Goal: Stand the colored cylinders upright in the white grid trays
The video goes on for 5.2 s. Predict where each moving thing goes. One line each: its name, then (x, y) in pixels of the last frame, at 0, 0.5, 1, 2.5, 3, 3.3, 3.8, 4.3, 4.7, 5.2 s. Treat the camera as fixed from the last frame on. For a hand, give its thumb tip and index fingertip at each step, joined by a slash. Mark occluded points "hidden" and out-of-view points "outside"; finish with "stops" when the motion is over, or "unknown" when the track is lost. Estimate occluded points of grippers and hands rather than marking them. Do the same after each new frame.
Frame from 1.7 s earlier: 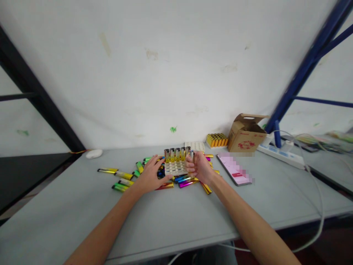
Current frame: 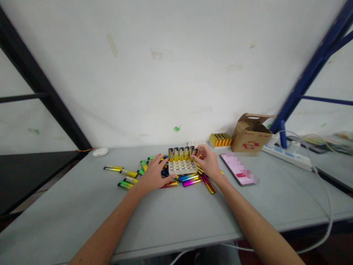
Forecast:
gold metallic lighter: (131, 180) hidden hidden (134, 157) (178, 162) (179, 160) (185, 160) (198, 158) stops
left hand: (174, 176)/(170, 160) (146, 159)/(145, 154) (140, 161)/(141, 156) (137, 158)/(135, 155) (179, 163)/(174, 153) (175, 164)/(173, 155) (173, 162)/(171, 150) (162, 155)/(164, 155) stops
right hand: (192, 157)/(196, 150) (194, 155)/(194, 148) (195, 154)/(196, 145) (200, 151)/(199, 143) (184, 164)/(177, 160) (186, 164)/(183, 160) (179, 164)/(181, 167) (199, 148)/(198, 161) (201, 148)/(202, 163) (197, 151)/(200, 163)

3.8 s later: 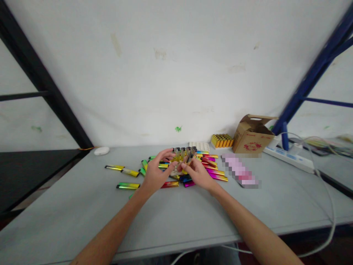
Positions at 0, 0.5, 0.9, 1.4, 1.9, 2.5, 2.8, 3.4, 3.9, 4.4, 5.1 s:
gold metallic lighter: (186, 160) (200, 158) (202, 159) (199, 159) (196, 162) (196, 162) (195, 162) (196, 161) (198, 153) (192, 158) (194, 155)
left hand: (175, 162)/(173, 150) (164, 155)/(166, 155) (164, 156)/(167, 157) (164, 156)/(166, 157) (164, 156)/(166, 158) (164, 157)/(166, 157) (164, 156)/(166, 157) (164, 156)/(165, 157) (172, 163)/(169, 155) (176, 173)/(171, 160) (176, 174)/(170, 160)
right hand: (181, 164)/(182, 167) (201, 148)/(200, 162) (203, 148)/(204, 163) (199, 151)/(202, 164) (196, 155)/(198, 165) (196, 155)/(197, 165) (195, 156)/(196, 164) (196, 152)/(192, 160) (195, 153)/(192, 149) (191, 159)/(189, 153) (193, 158)/(191, 145)

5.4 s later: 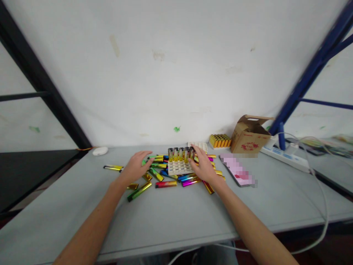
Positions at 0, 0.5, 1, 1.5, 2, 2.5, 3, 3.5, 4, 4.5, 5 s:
gold metallic lighter: (129, 172) (129, 173) (144, 157) (180, 163) (195, 156) (198, 157) (195, 159) (193, 160) (197, 158) (192, 160) (194, 160)
left hand: (153, 158)/(152, 154) (125, 174)/(128, 173) (144, 159)/(142, 156) (182, 164)/(178, 160) (167, 159)/(164, 151) (174, 174)/(169, 159) stops
right hand: (190, 159)/(191, 144) (190, 158)/(191, 144) (193, 157)/(193, 147) (180, 168)/(176, 163) (193, 150)/(190, 156) (199, 145)/(196, 158) (195, 150)/(192, 160) (194, 153)/(192, 164) (196, 150)/(198, 162) (191, 154)/(192, 164) (192, 153)/(193, 164)

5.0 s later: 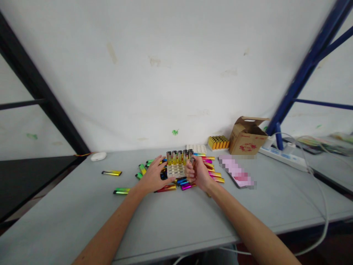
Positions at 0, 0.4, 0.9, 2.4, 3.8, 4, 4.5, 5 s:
gold metallic lighter: (192, 163) (192, 163) hidden (183, 160) (186, 159) stops
left hand: (174, 179)/(169, 163) (174, 179)/(170, 163) (174, 178)/(170, 163) (174, 179)/(171, 162) (168, 177)/(163, 160) (150, 166)/(146, 157) (142, 169)/(139, 160) (109, 171)/(111, 167)

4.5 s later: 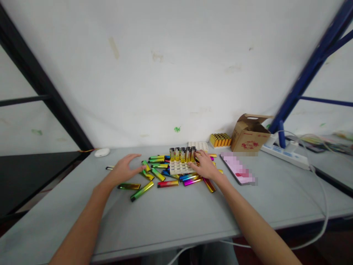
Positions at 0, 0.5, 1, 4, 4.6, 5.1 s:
gold metallic lighter: (112, 169) (116, 168) (114, 168) (195, 160) stops
left hand: (145, 165)/(141, 156) (112, 166)/(114, 163) (117, 168)/(111, 167) unknown
right hand: (188, 163)/(192, 159) (188, 161)/(192, 161) (189, 161)/(191, 158) (195, 149)/(192, 159) (196, 153)/(197, 163) (192, 156)/(193, 164)

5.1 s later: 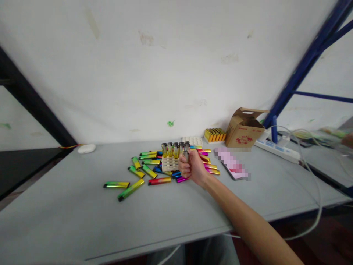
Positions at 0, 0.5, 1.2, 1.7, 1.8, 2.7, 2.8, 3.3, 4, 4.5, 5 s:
gold metallic lighter: (186, 155) (187, 153) (174, 151) (172, 153) (173, 153) (176, 151) stops
right hand: (185, 152)/(187, 160) (189, 146)/(184, 156) (174, 151)/(172, 148) (171, 154)/(169, 150) (172, 154)/(170, 149) (196, 144)/(189, 138) (201, 144)/(195, 137) (196, 152)/(192, 141) (200, 151)/(195, 148) (196, 153)/(195, 153) (199, 152)/(197, 152)

